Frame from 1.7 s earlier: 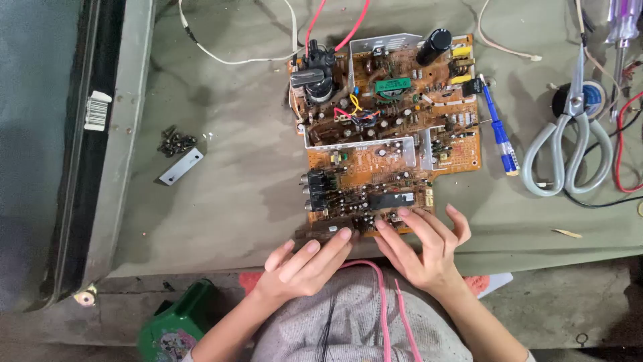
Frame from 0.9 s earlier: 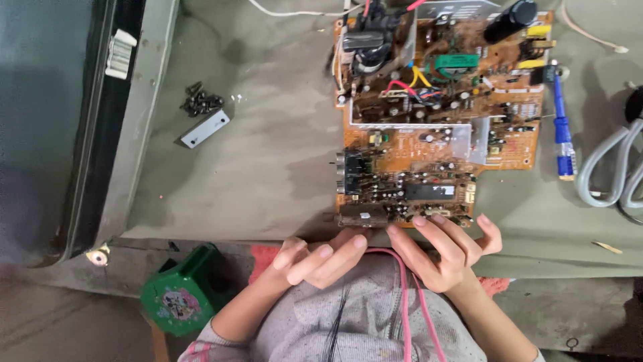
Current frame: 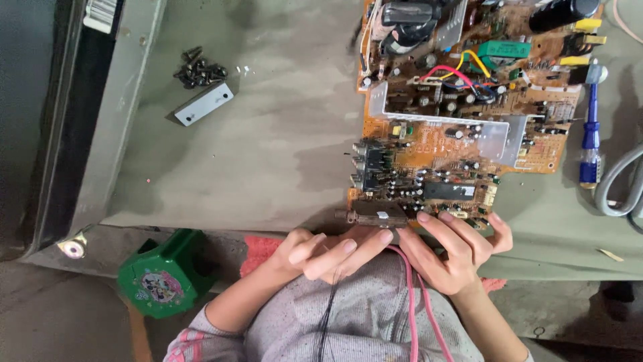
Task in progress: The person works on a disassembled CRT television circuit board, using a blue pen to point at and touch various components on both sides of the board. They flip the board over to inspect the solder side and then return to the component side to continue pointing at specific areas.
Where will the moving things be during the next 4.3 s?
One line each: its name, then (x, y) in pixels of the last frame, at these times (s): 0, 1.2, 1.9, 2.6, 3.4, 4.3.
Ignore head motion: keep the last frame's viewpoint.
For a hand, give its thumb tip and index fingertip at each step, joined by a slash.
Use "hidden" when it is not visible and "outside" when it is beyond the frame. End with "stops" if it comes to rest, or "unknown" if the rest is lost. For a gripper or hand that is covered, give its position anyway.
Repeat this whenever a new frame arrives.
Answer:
left hand: (370, 228)/(390, 245) (359, 223)/(391, 238) (336, 226)/(390, 239) (359, 226)/(347, 225) (349, 221)/(345, 227) (351, 226)/(353, 231)
right hand: (401, 227)/(399, 232) (406, 223)/(401, 235) (405, 229)/(402, 235) (407, 225)/(415, 225) (397, 224)/(395, 237) (395, 228)/(392, 241)

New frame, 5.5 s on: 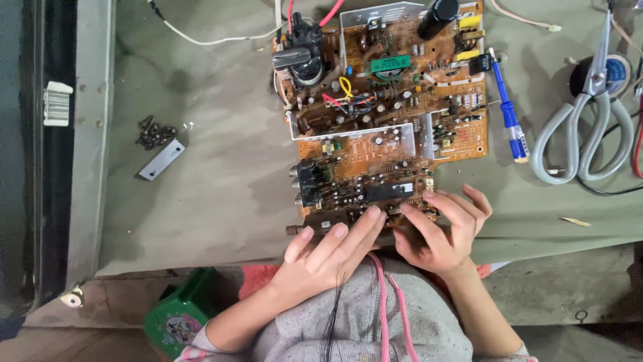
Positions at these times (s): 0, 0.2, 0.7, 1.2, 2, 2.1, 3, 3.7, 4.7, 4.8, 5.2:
brown and green TV circuit board: (382, 119) (383, 118) (385, 117) (384, 119) (380, 119) (380, 118) (400, 133) (390, 121) (380, 119) stops
blue pen-style tester screwdriver: (508, 115) (508, 115) (508, 115) (508, 115) (508, 115) (508, 115) (527, 105) (505, 210) (461, 208) stops
left hand: (372, 241)/(386, 215) (371, 237)/(389, 209) (373, 232)/(391, 207) (384, 236)/(389, 211) (383, 240)/(383, 217) (382, 239)/(383, 216) (361, 192)/(403, 184) (354, 184)/(394, 174) (350, 181)/(375, 167) stops
right hand: (396, 229)/(404, 207) (393, 230)/(397, 206) (398, 228)/(397, 206) (437, 221)/(429, 192) (413, 179)/(409, 173) (411, 178)/(410, 172) (527, 145)/(540, 90) (507, 218)/(456, 194) (432, 206)/(423, 193) (433, 203)/(424, 193) (436, 197)/(426, 192)

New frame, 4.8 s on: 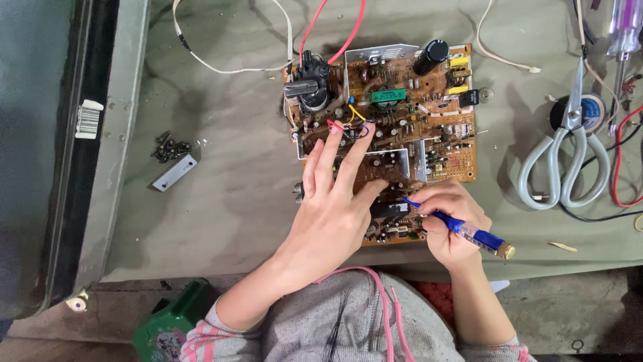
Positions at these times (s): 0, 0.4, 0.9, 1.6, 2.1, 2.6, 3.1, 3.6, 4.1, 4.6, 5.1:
brown and green TV circuit board: (384, 143) (383, 143) (385, 143) (389, 151) (397, 156) (404, 181) (399, 198) (392, 199) (420, 159) (419, 15) outside
blue pen-style tester screwdriver: (457, 225) (460, 224) (476, 234) (531, 212) (529, 242) (574, 225) outside outside outside (473, 140) (496, 129)
left hand: (354, 198)/(378, 188) (356, 198)/(381, 186) (356, 198)/(382, 188) (366, 200)/(384, 186) (383, 206)/(395, 193) (381, 227)/(406, 217) (354, 291)/(356, 216) (326, 293)/(330, 261) (318, 227)/(245, 120) unknown
right hand: (431, 220)/(422, 211) (433, 215)/(424, 210) (450, 229)/(435, 217) (504, 182)/(474, 212) (457, 203)/(454, 203) (491, 174)/(514, 155) (394, 298)/(436, 217) (409, 277)/(446, 261) (532, 181)/outside (444, 168)/(473, 142) (474, 143)/(475, 119)

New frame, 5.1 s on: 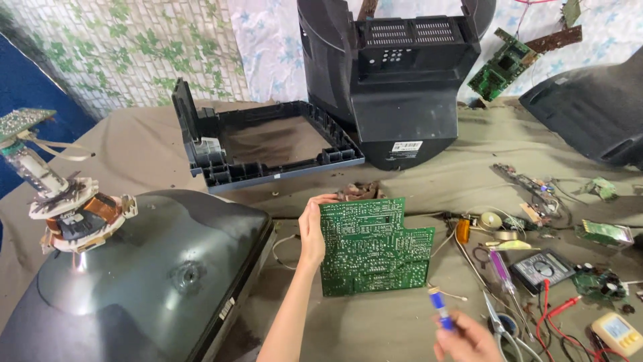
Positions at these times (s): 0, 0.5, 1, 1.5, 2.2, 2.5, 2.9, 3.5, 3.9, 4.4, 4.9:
brown and green TV circuit board: (374, 247) (362, 238) (362, 230) (374, 252) stops
blue pen-style tester screwdriver: (445, 321) (377, 219) (415, 209) (409, 222) (386, 250) (376, 251) (373, 247) (385, 254) (390, 252) (385, 250) (408, 227)
left hand: (312, 203)/(337, 205) (311, 198)/(336, 199) (318, 197)/(337, 198) (335, 193)/(354, 205) (335, 198)/(346, 210) (335, 199)/(345, 212) (336, 199)/(347, 211) (337, 200)/(349, 210) stops
right hand: (439, 333)/(436, 318) (369, 227)/(369, 228) (399, 204)/(404, 211) (410, 211)/(391, 211) (374, 223)/(379, 237) (371, 223)/(373, 236) (368, 218)/(373, 231) (368, 223)/(376, 230) (371, 225)/(379, 233) (366, 223)/(373, 230) (376, 224)/(377, 220)

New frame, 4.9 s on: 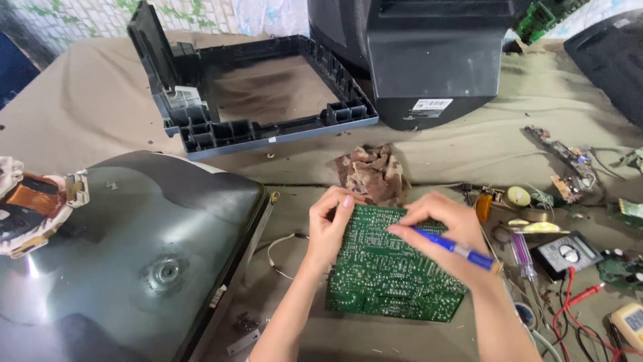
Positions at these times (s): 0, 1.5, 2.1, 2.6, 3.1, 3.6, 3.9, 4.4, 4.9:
blue pen-style tester screwdriver: (446, 244) (439, 198) (432, 191) (420, 185) (425, 197) (447, 215) (442, 214) (436, 262) (430, 276)
left hand: (352, 196)/(363, 206) (380, 224)/(362, 207) stops
right hand: (399, 228)/(401, 224) (397, 203)/(403, 205) (395, 196)/(406, 200) (388, 198)/(397, 201) (389, 204)/(396, 211) (400, 211)/(410, 216) (395, 209)/(405, 215) (390, 234)/(398, 237) (397, 239)/(401, 247)

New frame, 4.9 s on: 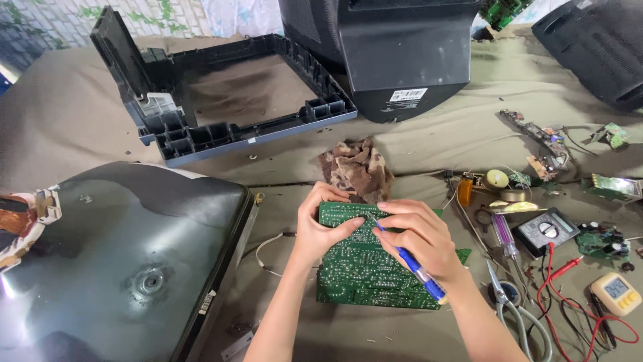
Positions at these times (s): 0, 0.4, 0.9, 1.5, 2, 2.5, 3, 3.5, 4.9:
blue pen-style tester screwdriver: (411, 261) (409, 261) (410, 263) (420, 257) (428, 251) (424, 206) (431, 255) (424, 258) (431, 267)
left hand: (363, 219)/(345, 205) (363, 221)/(344, 204) (363, 221)/(345, 206) (363, 222)/(344, 208) (366, 223)/(347, 208) (363, 223)/(344, 208) (360, 233)/(341, 218) stops
right hand: (377, 228)/(382, 236) (377, 227)/(380, 236) (378, 232)/(382, 240) (383, 228)/(389, 236) (383, 229)/(390, 235) (385, 213)/(388, 217) (377, 251)/(390, 249) (376, 240)/(383, 245) (389, 239)/(393, 250)

